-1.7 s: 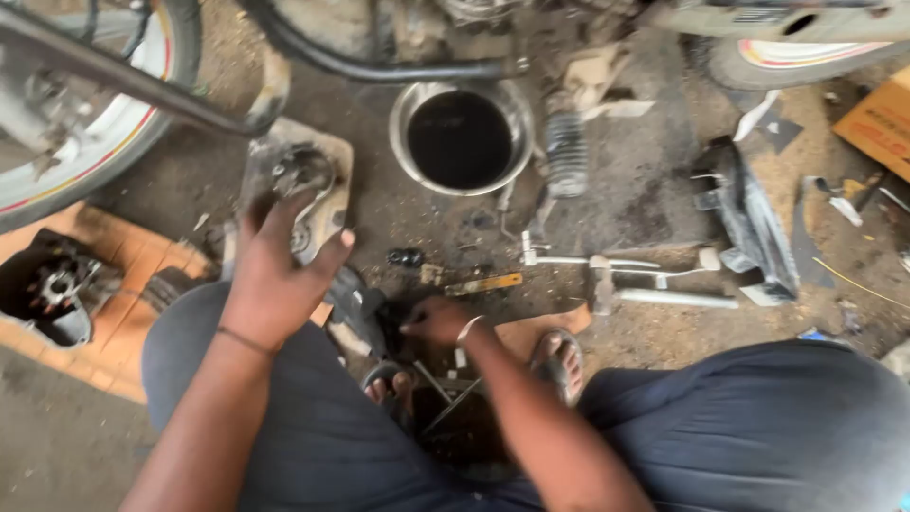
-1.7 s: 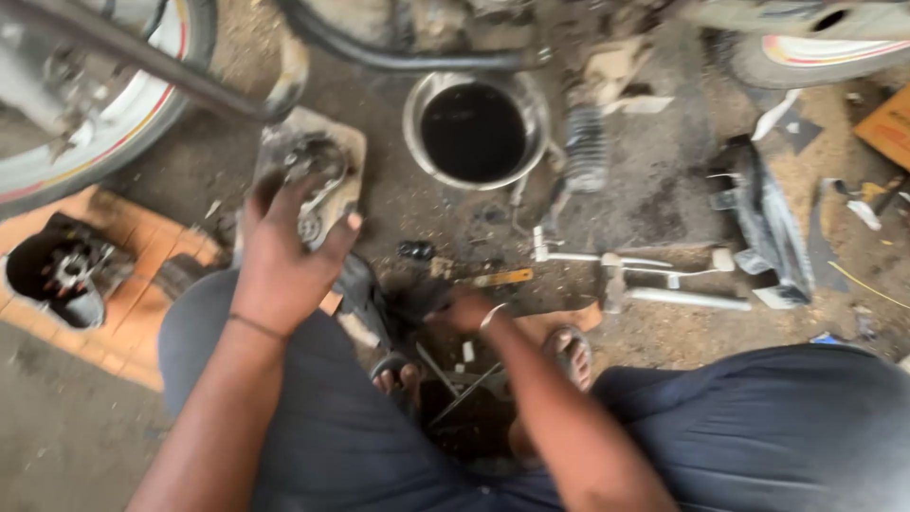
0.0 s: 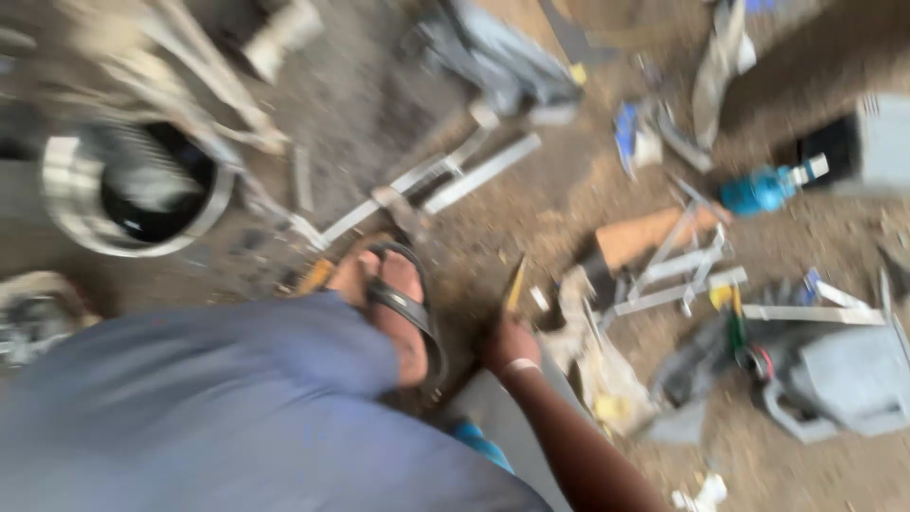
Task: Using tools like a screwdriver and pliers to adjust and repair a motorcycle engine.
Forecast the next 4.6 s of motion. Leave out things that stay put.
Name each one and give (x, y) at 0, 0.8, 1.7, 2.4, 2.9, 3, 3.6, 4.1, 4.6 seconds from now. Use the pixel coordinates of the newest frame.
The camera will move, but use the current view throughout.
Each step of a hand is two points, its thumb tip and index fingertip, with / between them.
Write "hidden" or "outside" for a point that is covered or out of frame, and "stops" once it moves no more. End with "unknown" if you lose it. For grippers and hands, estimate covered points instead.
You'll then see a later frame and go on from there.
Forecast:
screwdriver with green handle and yellow shaft: (512, 302) hidden hidden (93, 417) (43, 321) (35, 337) (23, 217) outside outside
dark cloth rag: hidden (80, 486) (148, 426) outside outside outside hidden hidden hidden
right hand: (483, 340)/(499, 322) (468, 328)/(473, 310) (294, 357)/(271, 331) (165, 417)/(100, 412) (130, 335)/(23, 313) (112, 348)/outside (39, 294)/outside (21, 202)/outside outside

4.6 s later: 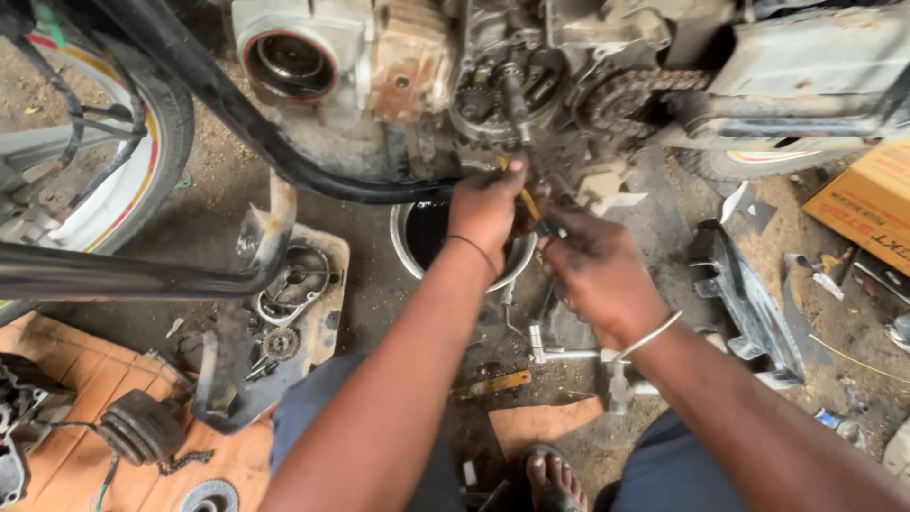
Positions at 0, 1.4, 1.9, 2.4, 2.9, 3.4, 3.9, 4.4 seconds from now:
screwdriver with green handle and yellow shaft: (535, 212) (558, 207) (539, 216) (538, 199) (559, 190) (546, 199) (535, 202) (530, 194)
left hand: (521, 162)/(528, 175) (548, 161)/(554, 186) (522, 162)/(530, 187) (522, 161)/(546, 180) (540, 154)/(558, 175) (527, 161)/(543, 178) (517, 162)/(533, 174) (506, 159)/(531, 173)
right hand: (549, 247)/(538, 211) (574, 235)/(563, 212) (550, 255)/(544, 212) (569, 244)/(551, 212) (593, 232)/(570, 204) (577, 248)/(558, 205) (562, 254)/(547, 203) (563, 251)/(547, 208)

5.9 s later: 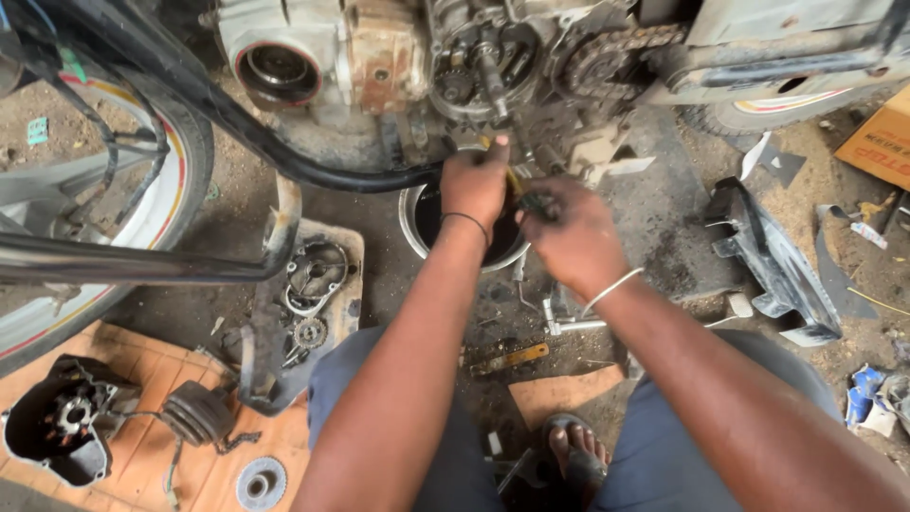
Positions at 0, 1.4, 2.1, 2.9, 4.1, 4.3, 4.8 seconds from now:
screwdriver with green handle and yellow shaft: (518, 189) (511, 173) (485, 187) (495, 173) (491, 182) stops
left hand: (503, 135)/(502, 158) (499, 128)/(504, 145) (472, 126)/(484, 144) (466, 116)/(484, 137) (462, 125)/(484, 145) stops
right hand: (526, 219)/(524, 186) (516, 197)/(510, 178) (492, 197)/(483, 179) (499, 188)/(493, 176) (502, 217)/(493, 176) (505, 216)/(499, 179) (496, 212)/(492, 175)

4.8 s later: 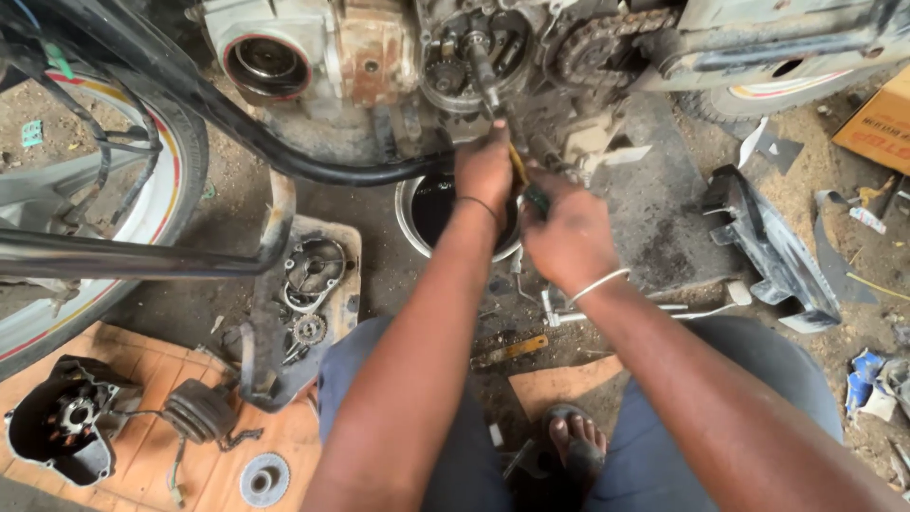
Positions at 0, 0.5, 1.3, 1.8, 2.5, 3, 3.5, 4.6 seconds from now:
screwdriver with green handle and yellow shaft: (522, 175) (518, 180) (524, 177) (520, 173) (532, 171) (505, 179) (511, 171) (562, 152)
left hand: (497, 120)/(516, 143) (494, 126)/(510, 150) (502, 118)/(515, 144) (496, 116)/(508, 138) (514, 115)/(524, 138) (476, 118)/(497, 142) (479, 111)/(490, 128) (559, 132)/(556, 174)
right hand: (527, 207)/(524, 169) (526, 214)/(521, 171) (531, 210)/(527, 171) (522, 203)/(523, 171) (532, 202)/(535, 175) (511, 200)/(501, 185) (521, 203)/(515, 172) (567, 191)/(567, 159)

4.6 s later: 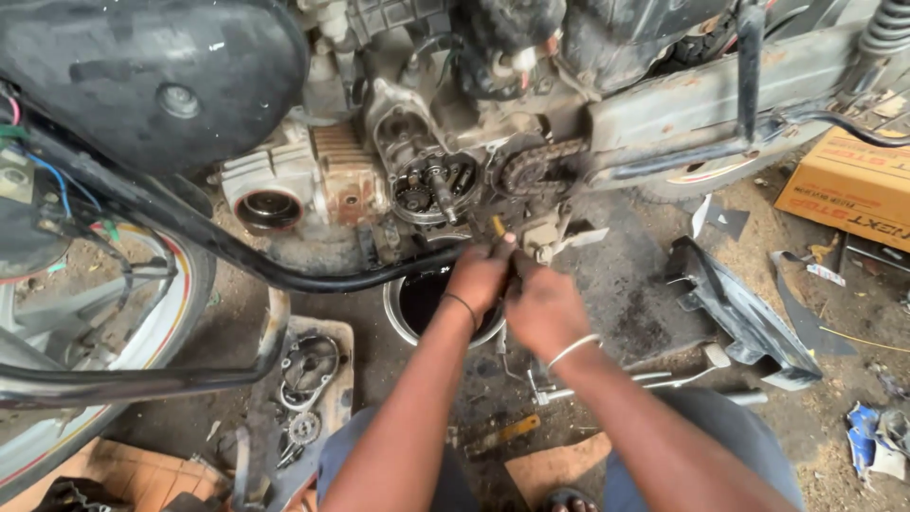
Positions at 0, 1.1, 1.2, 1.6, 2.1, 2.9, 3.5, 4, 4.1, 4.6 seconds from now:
left hand: (506, 235)/(510, 268) (506, 214)/(519, 234) (504, 215)/(518, 234) (495, 221)/(505, 235) (502, 220)/(512, 238) (508, 222)/(516, 242) (499, 222)/(509, 240) (493, 228)/(504, 237) (492, 229)/(502, 239) (500, 226)/(511, 234)
right hand: (515, 284)/(513, 257) (516, 263)/(517, 235) (516, 262)/(516, 235) (512, 269)/(504, 239) (516, 273)/(510, 241) (516, 275)/(516, 245) (512, 276)/(508, 243) (513, 289)/(504, 252) (512, 286)/(501, 250) (506, 281)/(505, 249)

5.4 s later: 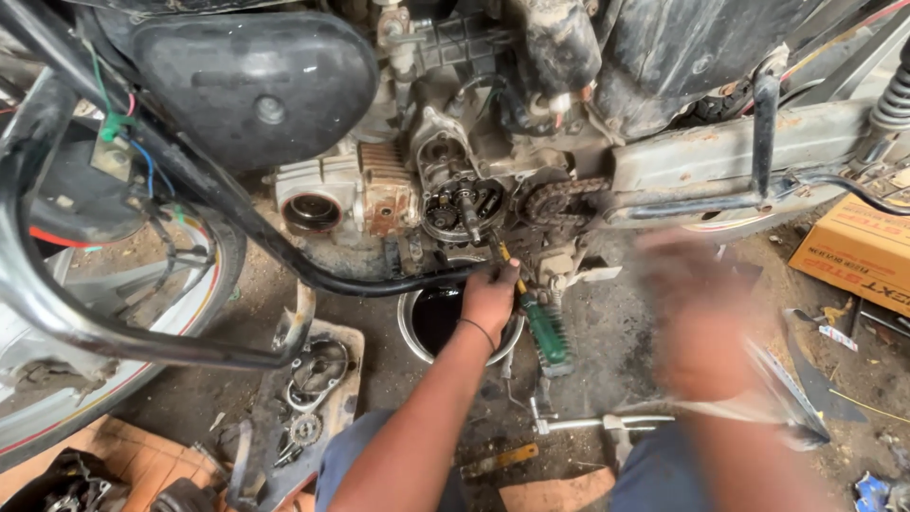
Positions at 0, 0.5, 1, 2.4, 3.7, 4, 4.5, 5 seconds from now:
left hand: (517, 259)/(524, 277) (528, 251)/(535, 268) (523, 244)/(530, 261) (506, 262)/(492, 247) (503, 260)/(483, 243) (505, 259)/(484, 242) (501, 262)/(477, 244) (497, 260)/(474, 245)

